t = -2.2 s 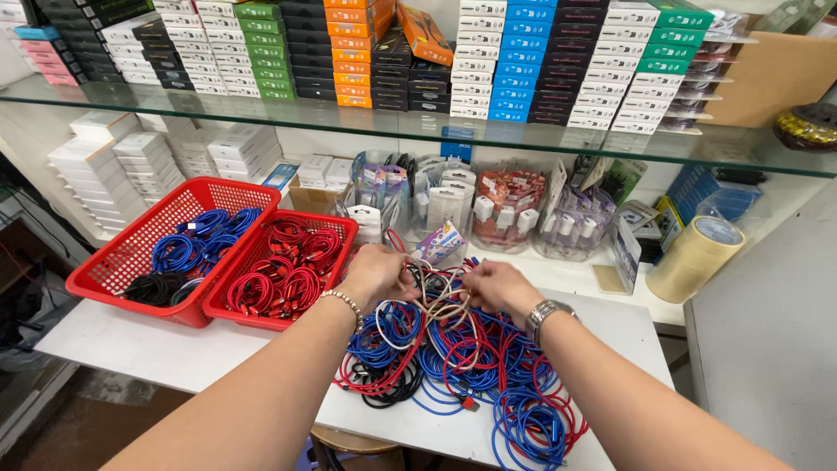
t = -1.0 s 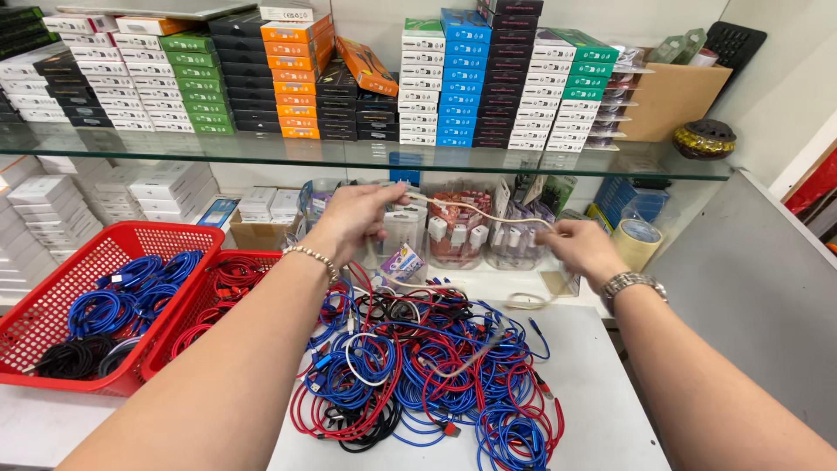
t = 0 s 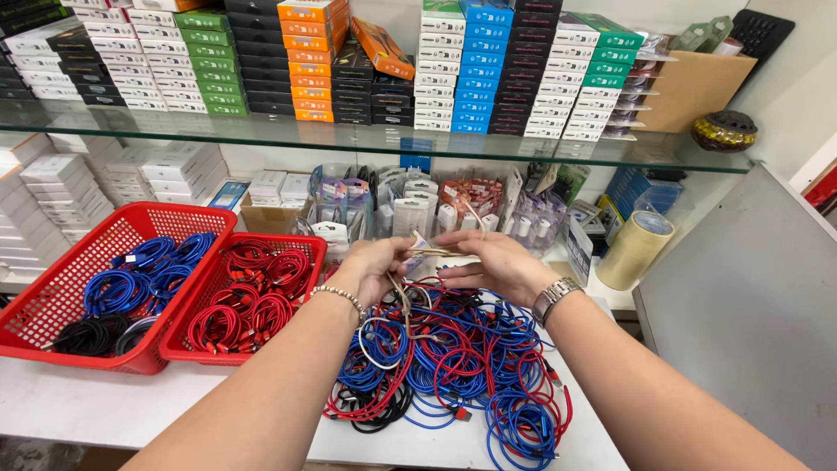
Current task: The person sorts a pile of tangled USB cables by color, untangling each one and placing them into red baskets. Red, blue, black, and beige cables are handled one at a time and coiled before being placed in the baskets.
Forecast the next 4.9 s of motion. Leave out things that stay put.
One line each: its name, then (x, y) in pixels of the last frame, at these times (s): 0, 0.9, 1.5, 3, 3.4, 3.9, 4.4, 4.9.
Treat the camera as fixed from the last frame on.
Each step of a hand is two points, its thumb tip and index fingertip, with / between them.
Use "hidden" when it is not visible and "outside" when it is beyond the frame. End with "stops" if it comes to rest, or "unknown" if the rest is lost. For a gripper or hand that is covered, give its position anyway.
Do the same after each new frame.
beige USB cable: (416, 262) (453, 228) (443, 276) (467, 206) (396, 237) (410, 222) (439, 241) (405, 234)
left hand: (413, 237)/(413, 247) (342, 228)/(350, 238) (428, 215)/(430, 227) (394, 219)/(392, 239) (383, 171)/(403, 168) (403, 174)/(429, 192) (433, 240)/(443, 270) (394, 185)/(413, 185)
right hand: (462, 245)/(439, 244) (557, 222)/(555, 234) (443, 230)/(444, 252) (502, 206)/(496, 212) (412, 281)/(416, 284) (437, 267)/(443, 266) (456, 233)/(452, 241) (408, 276)/(391, 281)

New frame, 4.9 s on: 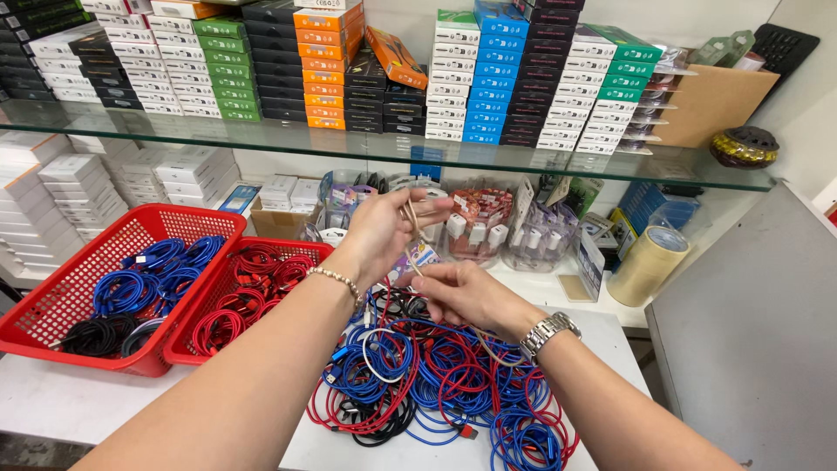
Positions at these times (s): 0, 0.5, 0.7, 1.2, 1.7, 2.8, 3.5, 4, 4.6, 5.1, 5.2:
beige USB cable: (416, 242) (459, 267) (447, 244) (452, 255) (450, 288) (395, 236) (368, 244) (464, 253) (443, 254) (378, 212) (384, 215)
left hand: (407, 192)/(426, 193) (446, 266)/(442, 288) (420, 229)/(425, 248) (399, 293)/(390, 310) (418, 261)/(417, 275) (369, 194)/(374, 197) (342, 161)/(361, 157) (390, 279)/(368, 300) (393, 261)/(386, 281) (357, 170)/(390, 180) (376, 183)/(400, 198)
right hand: (418, 285)/(401, 289) (482, 251)/(472, 270) (498, 240)/(481, 248) (513, 211)/(510, 224) (475, 238)/(460, 250) (440, 236)/(431, 243) (409, 323)/(402, 343) (509, 246)/(502, 245) (531, 237)/(535, 256) (426, 281)/(432, 317) (418, 278)/(424, 314)

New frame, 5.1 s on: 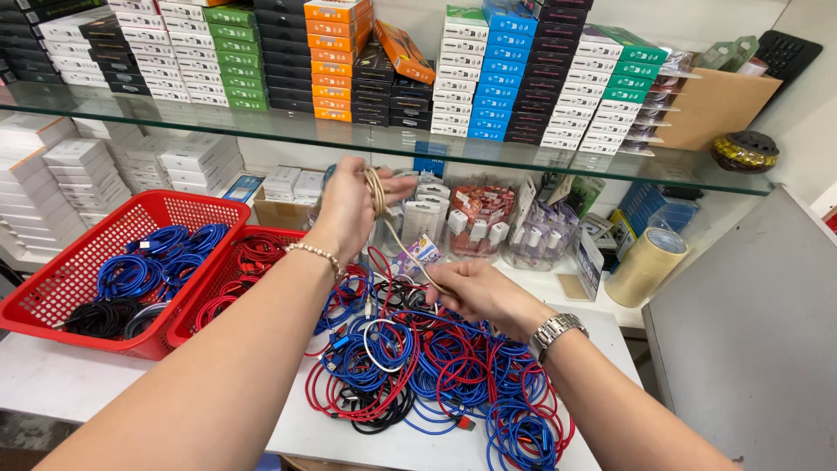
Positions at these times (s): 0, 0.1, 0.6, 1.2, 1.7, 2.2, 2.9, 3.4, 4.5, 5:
beige USB cable: (382, 203) (388, 206) (436, 244) (421, 242) (440, 227) (450, 226) (466, 229) (437, 245) (132, 285) (145, 316)
left hand: (362, 160)/(394, 171) (380, 174)/(403, 189) (440, 223)/(450, 253) (421, 215)/(423, 234) (428, 195)/(439, 205) (437, 216)/(443, 222) (457, 220)/(459, 225) (430, 232)/(429, 234) (129, 285)/(124, 285) (153, 328)/(139, 325)
right hand: (428, 272)/(433, 307) (420, 269)/(424, 304) (487, 228)/(481, 238) (424, 258)/(421, 279) (461, 222)/(450, 226) (478, 235)/(466, 238) (489, 223)/(468, 238) (455, 246)/(442, 236) (161, 278)/(158, 272) (160, 297)/(154, 299)

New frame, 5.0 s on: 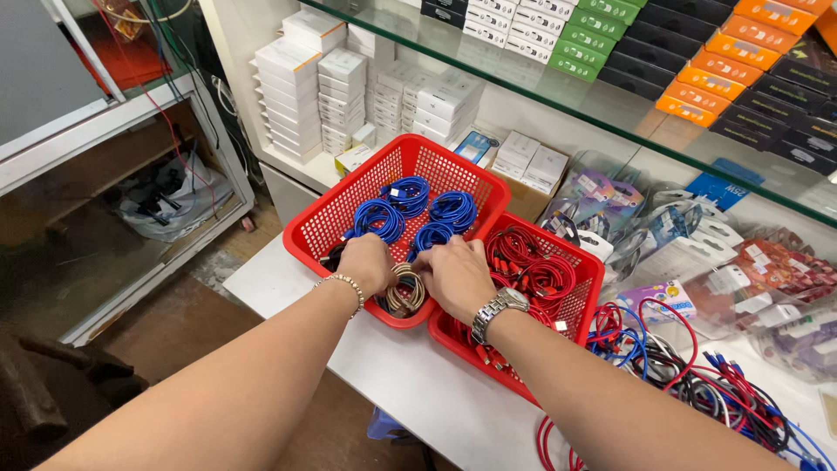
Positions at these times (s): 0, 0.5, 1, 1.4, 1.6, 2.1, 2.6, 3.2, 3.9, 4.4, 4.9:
blue multi-head USB cable: hidden hidden hidden hidden hidden (818, 437) outside outside outside outside outside
white USB cable: (641, 444) (641, 444) (641, 444) (641, 444) (641, 444) (641, 444) (765, 456) outside outside outside outside
left hand: (389, 288)/(377, 280) (405, 242)/(395, 242) (539, 263)/(532, 264) (678, 342)/(660, 337) (712, 372)/(694, 365) (664, 397)/(663, 381) (737, 442)/(738, 406) outside outside (756, 389)/(740, 375) (722, 390)/(699, 345)
right hand: (426, 276)/(416, 273) (446, 258)/(430, 265) (552, 296)/(529, 294) (683, 376)/(664, 366) (725, 444)/(726, 436) outside outside outside outside outside outside

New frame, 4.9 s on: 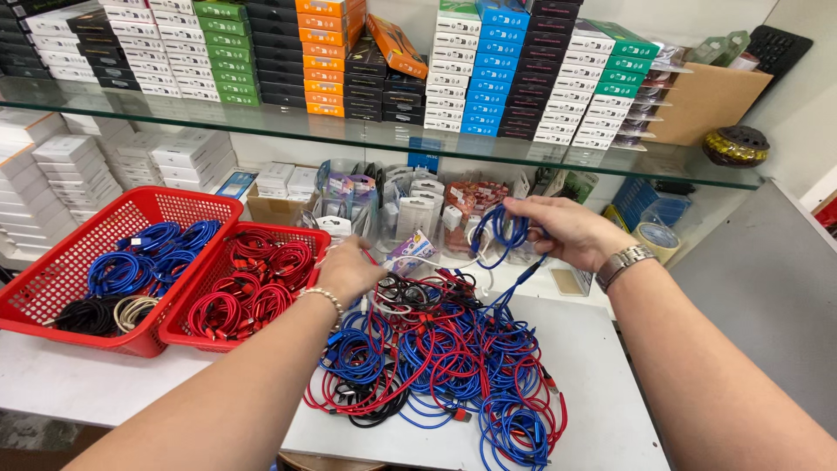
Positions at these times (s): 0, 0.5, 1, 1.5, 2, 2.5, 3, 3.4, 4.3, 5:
blue multi-head USB cable: (501, 233) (473, 233) (508, 234) (505, 247) (518, 233) (533, 236) (463, 211) (460, 254) (455, 250) (436, 228)
white USB cable: (408, 272) (401, 322) (387, 279) (384, 323) stops
left hand: (383, 270)/(366, 249) (452, 265)/(426, 230) (411, 252)/(407, 247) (413, 243)/(400, 234) (427, 244)/(430, 237) (524, 210)/(525, 228) (343, 174)/(353, 175) (486, 254)/(478, 257) (445, 227)/(450, 249) (392, 198)/(407, 214)
right hand: (508, 203)/(512, 216) (479, 216)/(477, 229) (523, 211)/(543, 214) (514, 221)/(510, 234) (626, 198)/(609, 202) (545, 199)/(543, 206) (557, 239)/(544, 248) (488, 238)/(478, 246) (494, 238)/(490, 249) (543, 304)/(557, 329)

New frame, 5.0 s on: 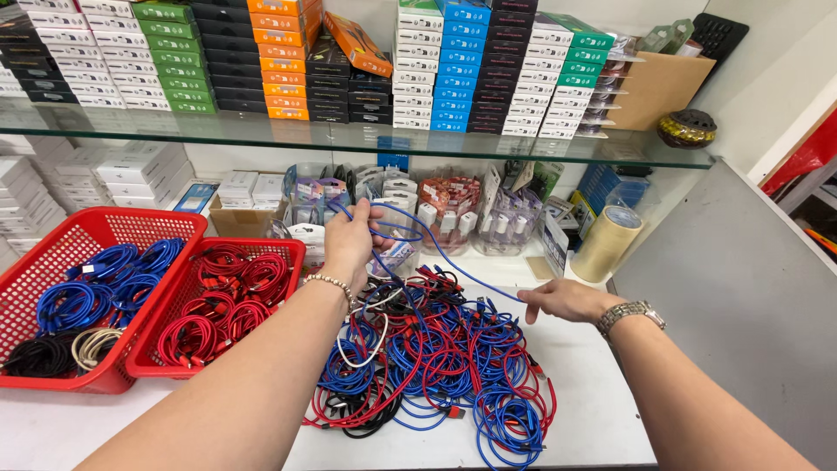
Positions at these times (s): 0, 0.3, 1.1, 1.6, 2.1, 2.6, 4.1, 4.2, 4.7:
blue multi-head USB cable: (412, 229) (459, 211) (448, 194) (480, 188) (471, 184) (476, 213) (396, 234) (393, 232) (333, 226)
left hand: (366, 201)/(382, 217) (399, 207)/(409, 226) (349, 183)/(366, 197) (434, 209)/(443, 230) (472, 233)/(478, 250) (447, 233)/(459, 256) (387, 223)/(394, 246) (384, 221)/(391, 239) (339, 199)/(343, 199)
right hand: (523, 295)/(537, 317) (559, 249)/(550, 263) (523, 264)/(542, 258) (507, 178)/(499, 177) (515, 142)/(503, 148) (531, 176)/(535, 174) (447, 193)/(445, 197) (443, 198)/(444, 204) (357, 275)/(347, 296)

